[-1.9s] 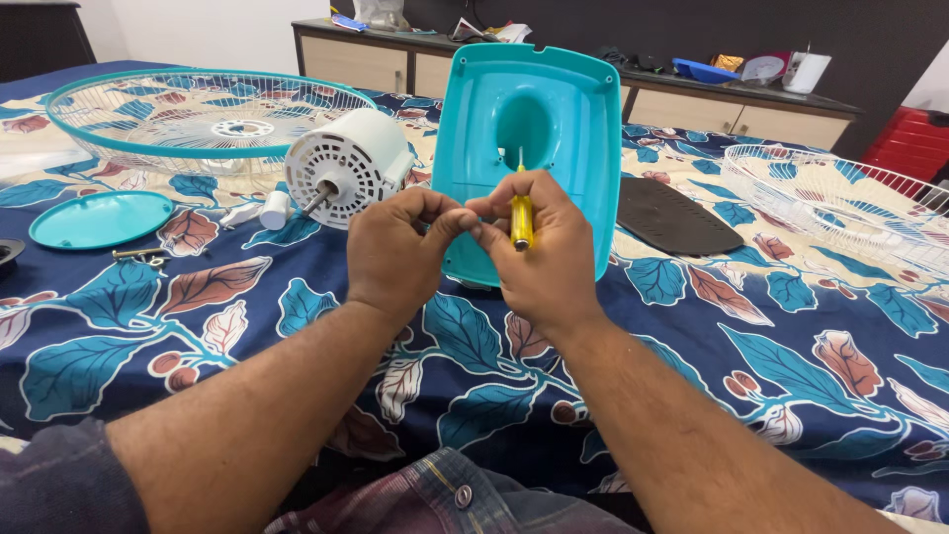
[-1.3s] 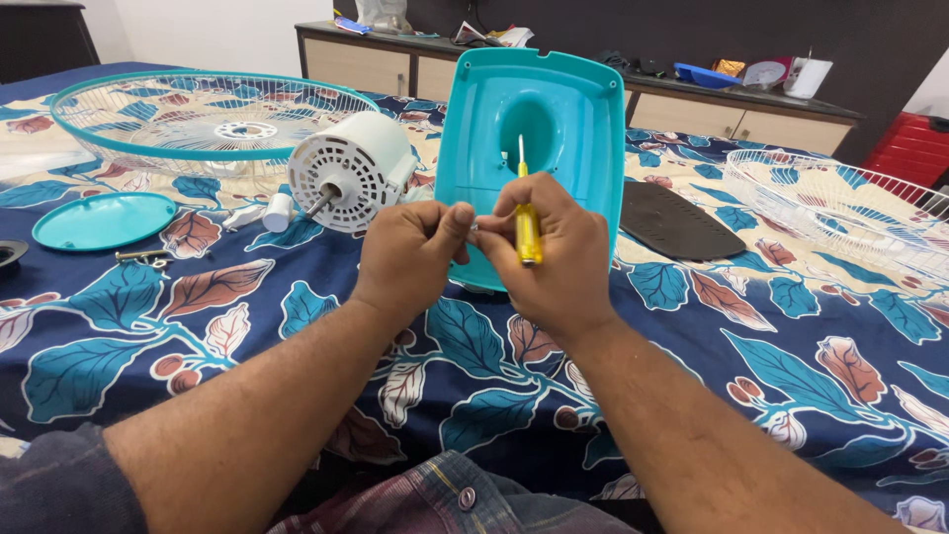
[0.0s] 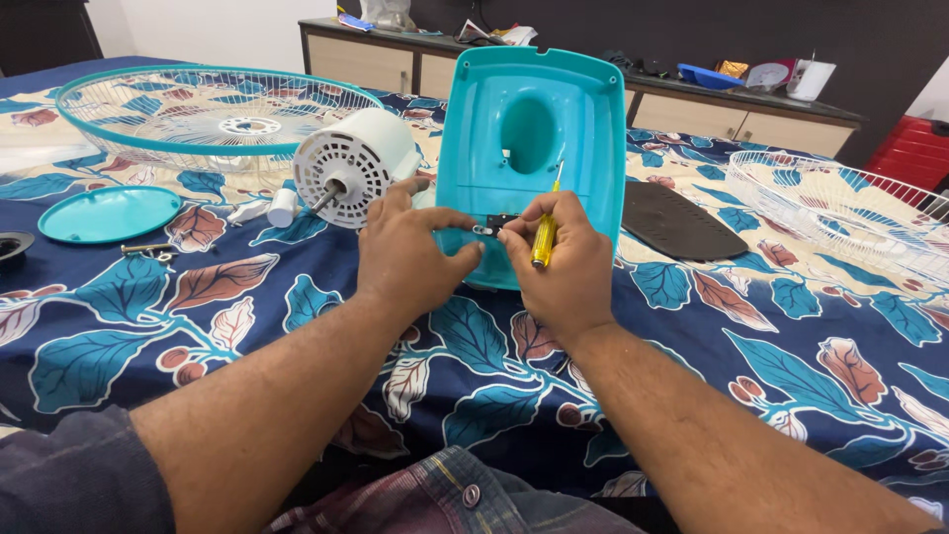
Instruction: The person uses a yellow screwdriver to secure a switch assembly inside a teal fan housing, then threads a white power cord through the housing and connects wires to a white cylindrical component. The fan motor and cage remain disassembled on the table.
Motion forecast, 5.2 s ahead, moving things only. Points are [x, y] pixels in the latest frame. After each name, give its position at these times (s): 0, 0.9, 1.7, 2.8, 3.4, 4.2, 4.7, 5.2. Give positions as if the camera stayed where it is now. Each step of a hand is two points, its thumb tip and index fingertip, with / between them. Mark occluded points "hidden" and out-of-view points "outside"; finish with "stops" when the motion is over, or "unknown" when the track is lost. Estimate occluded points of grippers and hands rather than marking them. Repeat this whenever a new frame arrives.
yellow screwdriver: [547, 228] [534, 224] [538, 227] [538, 222] [558, 217] [671, 231] stops
black switch assembly: [506, 224] hidden hidden [511, 219] [511, 225] [533, 229] stops
left hand: [476, 253]/[469, 226] [488, 241]/[484, 223] [472, 231]/[493, 221] [488, 236]/[488, 222] [488, 238]/[486, 223] [489, 239]/[480, 223] [492, 241]/[490, 217] [490, 239]/[483, 224]
right hand: [503, 232]/[528, 218] [496, 229]/[519, 211] [500, 230]/[525, 211] [504, 227]/[526, 212] [524, 221]/[547, 200] [636, 229]/[670, 216] stops

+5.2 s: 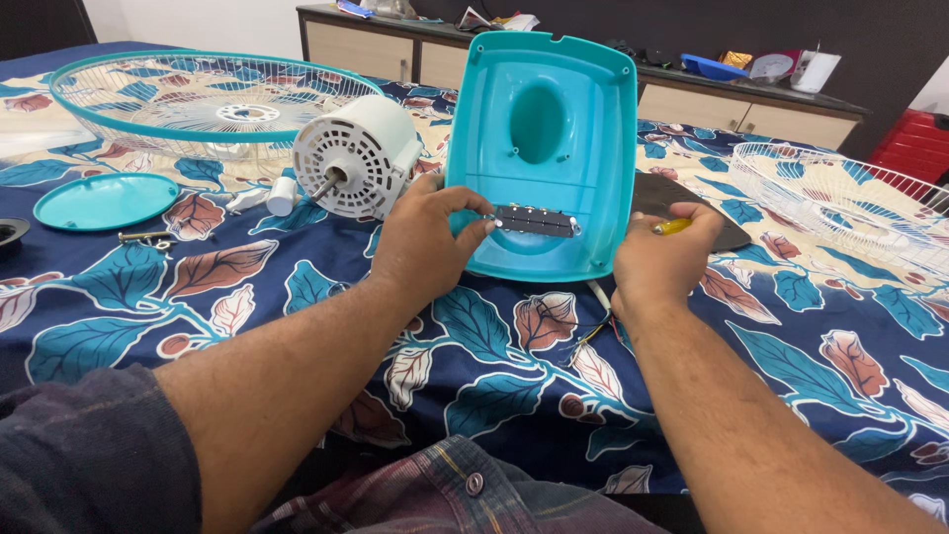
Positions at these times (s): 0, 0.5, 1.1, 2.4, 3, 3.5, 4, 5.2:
yellow screwdriver: [676, 225] [548, 217] [521, 210] [521, 203] [526, 190] [573, 200] [594, 226] [604, 232]
black switch assembly: [535, 223] [505, 215] hidden hidden hidden [528, 223] stops
right hand: [640, 221]/[678, 211] [510, 223]/[535, 200] [494, 219]/[511, 189] [486, 212]/[515, 184] [482, 224]/[517, 183] [521, 244]/[566, 185] [564, 245]/[588, 206] [565, 244]/[602, 217]

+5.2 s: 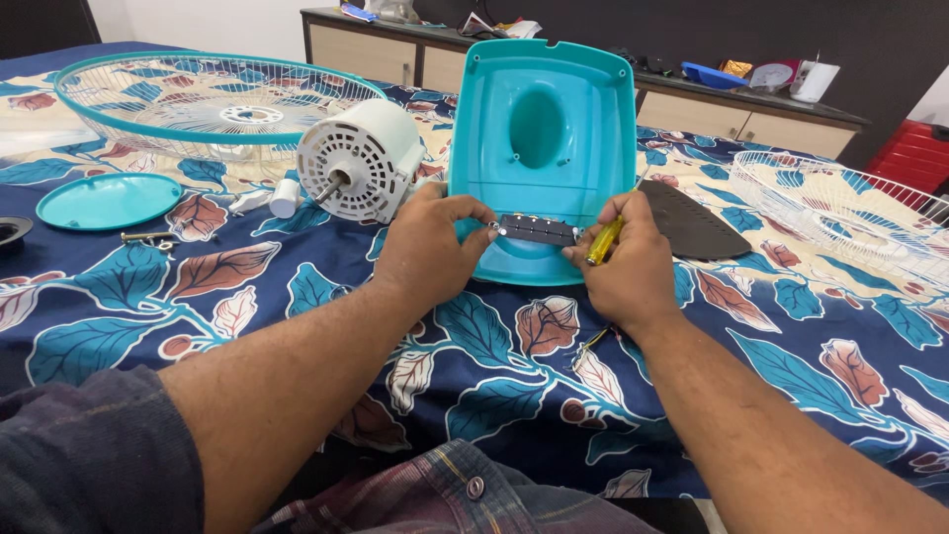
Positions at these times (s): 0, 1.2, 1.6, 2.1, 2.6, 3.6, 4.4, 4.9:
yellow screwdriver: [608, 237] [603, 233] [612, 229] [613, 231] [630, 226] [561, 190] [503, 231] [446, 385]
right hand: [569, 248]/[607, 222] [566, 234]/[609, 210] [575, 232]/[612, 210] [575, 237]/[610, 213] [590, 223]/[629, 204] [525, 190]/[571, 157] [525, 207]/[496, 175] [481, 302]/[469, 277]

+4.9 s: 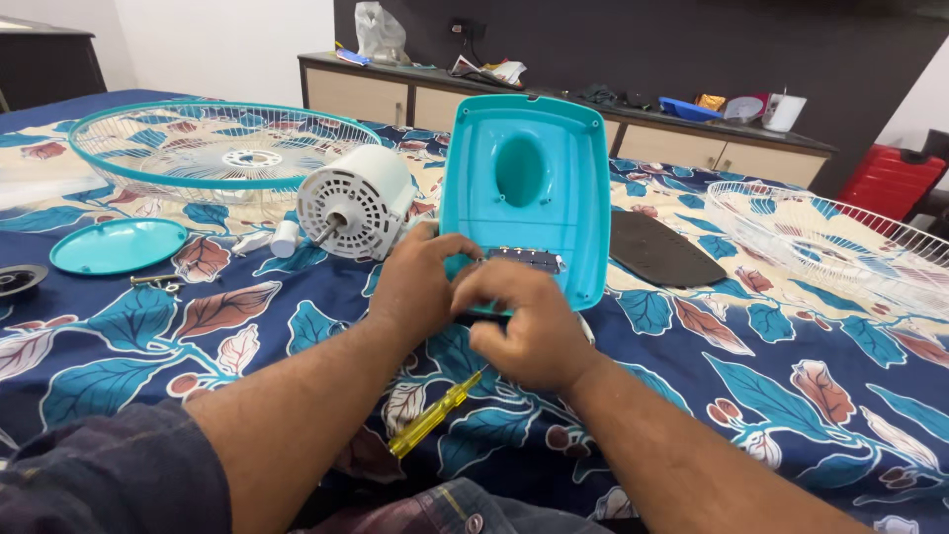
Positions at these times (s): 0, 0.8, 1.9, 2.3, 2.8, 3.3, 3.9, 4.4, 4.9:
yellow screwdriver: [440, 409] [486, 333] [557, 253] [561, 252] [538, 248] [530, 253] [500, 257] [506, 250] [508, 251]
black switch assembly: [525, 261] [522, 265] [515, 261] [515, 262] [503, 262] [498, 262] hidden hidden hidden
right hand: [472, 330]/[460, 307] [511, 341]/[489, 324] [533, 252]/[583, 228] [536, 249]/[587, 228] [517, 254]/[555, 214] [507, 254]/[530, 217] [494, 262]/[502, 224] [508, 256]/[509, 223] [505, 253]/[509, 212]

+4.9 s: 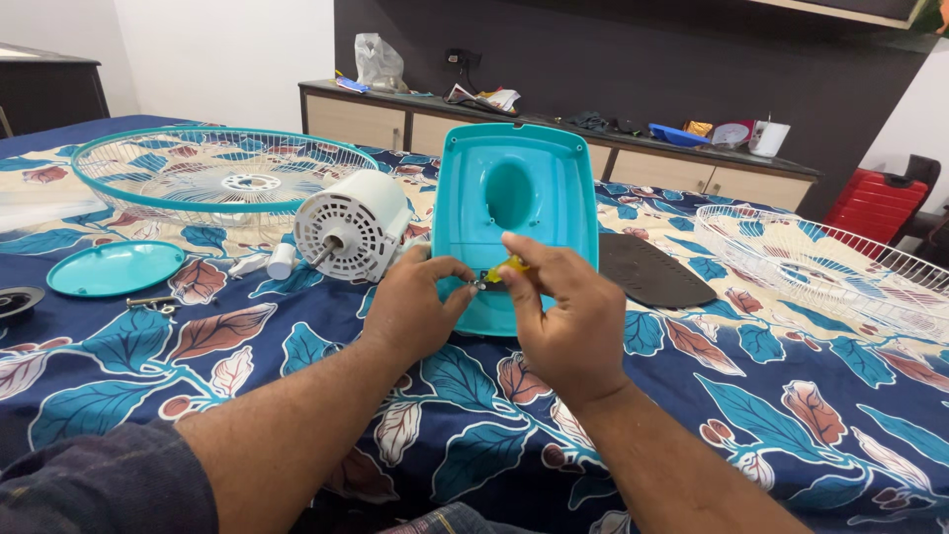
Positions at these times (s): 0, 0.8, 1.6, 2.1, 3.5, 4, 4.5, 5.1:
yellow screwdriver: [506, 268] [510, 264] [502, 270] [501, 269] [506, 295] [504, 297] [509, 299] [515, 300]
right hand: [503, 270]/[507, 231] [505, 264]/[509, 228] [512, 260]/[511, 236] [495, 267]/[504, 246] [509, 285]/[542, 302] [505, 303]/[540, 314] [508, 308]/[530, 308] [511, 305]/[524, 301]

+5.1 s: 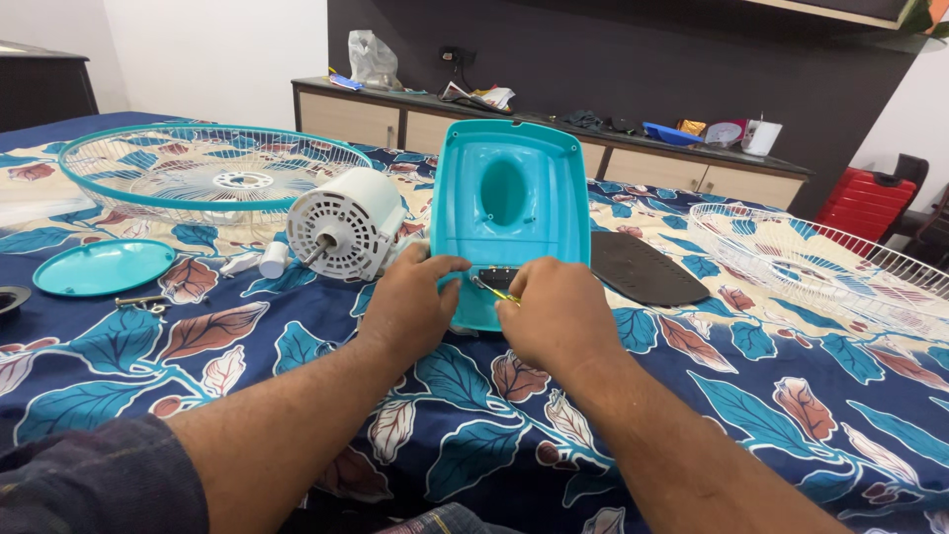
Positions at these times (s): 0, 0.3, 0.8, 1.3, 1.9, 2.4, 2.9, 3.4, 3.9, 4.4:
yellow screwdriver: [510, 300] [496, 295] [508, 310] [489, 297] [569, 280] [566, 291] [556, 292] [552, 288] [554, 289] [593, 274]
left hand: [456, 287]/[465, 267] [451, 283]/[468, 268] [449, 278]/[471, 270] [443, 276]/[460, 249] [468, 297]/[472, 257] [467, 284]/[468, 258] [468, 284]/[469, 259] [466, 282]/[468, 258] [466, 285]/[465, 254] [455, 292]/[456, 250]
right hand: [506, 305]/[518, 301] [496, 300]/[516, 316] [503, 293]/[492, 309] [493, 289]/[490, 296] [532, 293]/[541, 267] [541, 287]/[539, 266] [542, 287]/[539, 270] [541, 284]/[538, 269] [538, 285]/[544, 265] [574, 274]/[589, 253]

